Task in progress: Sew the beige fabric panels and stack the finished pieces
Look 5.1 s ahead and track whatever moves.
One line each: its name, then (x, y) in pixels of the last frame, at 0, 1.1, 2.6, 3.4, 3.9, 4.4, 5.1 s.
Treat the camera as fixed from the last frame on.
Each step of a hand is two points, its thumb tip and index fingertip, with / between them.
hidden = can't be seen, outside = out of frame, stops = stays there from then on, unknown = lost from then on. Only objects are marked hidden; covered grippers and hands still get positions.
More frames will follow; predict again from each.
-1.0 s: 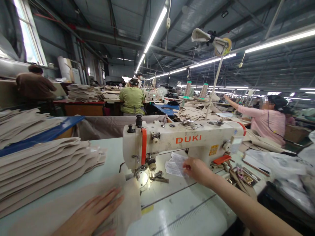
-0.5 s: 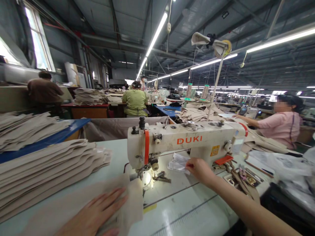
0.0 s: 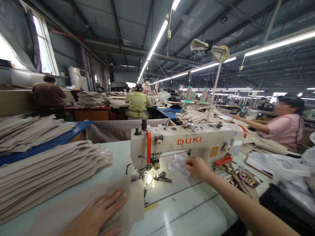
beige fabric panel: (96, 210) hidden outside (68, 232) (77, 223) (81, 219) (78, 219)
small white label: hidden (187, 165) (137, 199) (139, 201) stops
right hand: (189, 166)/(187, 170) (191, 167)/(189, 170) (137, 232)/(129, 229) outside/(129, 222) outside/(125, 232) outside outside/(123, 231)

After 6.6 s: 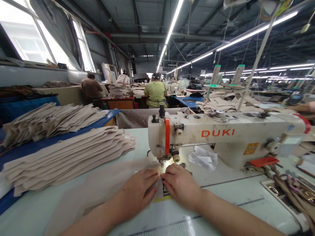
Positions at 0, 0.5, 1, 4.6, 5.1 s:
beige fabric panel: (109, 193) (114, 185) (114, 186) (64, 144) (64, 144)
left hand: (154, 187)/(160, 177) (157, 181)/(163, 173) (157, 180)/(162, 172) unknown

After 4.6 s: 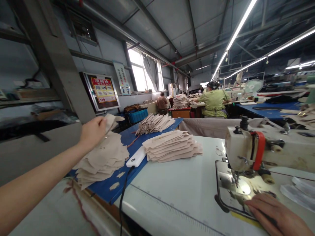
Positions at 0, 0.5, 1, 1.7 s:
beige fabric panel: (110, 125) (166, 192) (180, 184) (190, 180)
left hand: (107, 121)/(107, 124) (196, 184)/(196, 195) (217, 213)/(223, 195) (216, 200)/(221, 187)

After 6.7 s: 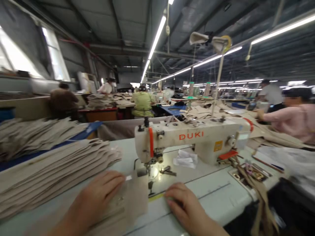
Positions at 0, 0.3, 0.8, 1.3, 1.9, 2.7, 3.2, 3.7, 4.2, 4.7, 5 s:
beige fabric panel: hidden (87, 219) (80, 222) (84, 220) (85, 218) (83, 217) (80, 219) (83, 218) (87, 215) (97, 202) (99, 200)
small white label: hidden hidden (138, 191) (142, 193) (145, 192) (145, 192) (144, 192) hidden hidden hidden hidden
right hand: (169, 204)/(161, 201) (150, 223)/(141, 212) (140, 224)/(135, 207) (144, 223)/(137, 215) (145, 219)/(137, 214) (145, 221)/(137, 215) (145, 220)/(137, 214) (150, 215)/(146, 212) (150, 189)/(149, 190) (152, 183)/(152, 186) (152, 182)/(152, 185)

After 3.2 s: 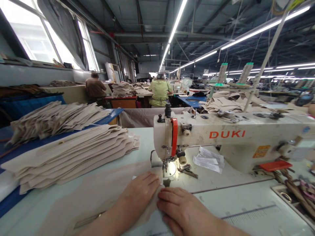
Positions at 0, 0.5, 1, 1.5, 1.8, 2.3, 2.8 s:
beige fabric panel: (101, 202) (100, 205) (106, 201) (117, 186) (119, 184) (120, 183) (122, 180)
left hand: (153, 186)/(160, 188) (154, 190)/(161, 185) (158, 189)/(166, 182) (161, 181)/(168, 175) (162, 179)/(168, 174) (163, 178)/(168, 173) (161, 173)/(165, 169)
right hand: (163, 220)/(154, 210) (169, 218)/(164, 210) (168, 185)/(167, 185) (170, 178)/(170, 180) stops

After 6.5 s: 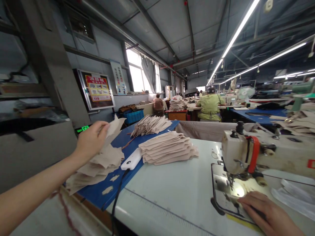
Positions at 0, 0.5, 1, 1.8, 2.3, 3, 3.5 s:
beige fabric panel: (109, 133) (179, 189) (184, 179) (190, 179) (192, 180) (187, 183) (182, 182)
small white label: hidden hidden hidden (304, 188) (243, 199) (229, 194) (221, 191)
left hand: (108, 127)/(109, 127) (217, 203)/(220, 212) (214, 214)/(219, 197) (220, 199)/(221, 185) (230, 206)/(243, 201) (212, 182)/(218, 185) (208, 186)/(216, 193)
right hand: (242, 204)/(237, 206) (244, 196)/(240, 203) (267, 200)/(267, 207) outside (258, 210)/(251, 211) (239, 230)/(228, 207) outside/(219, 201)

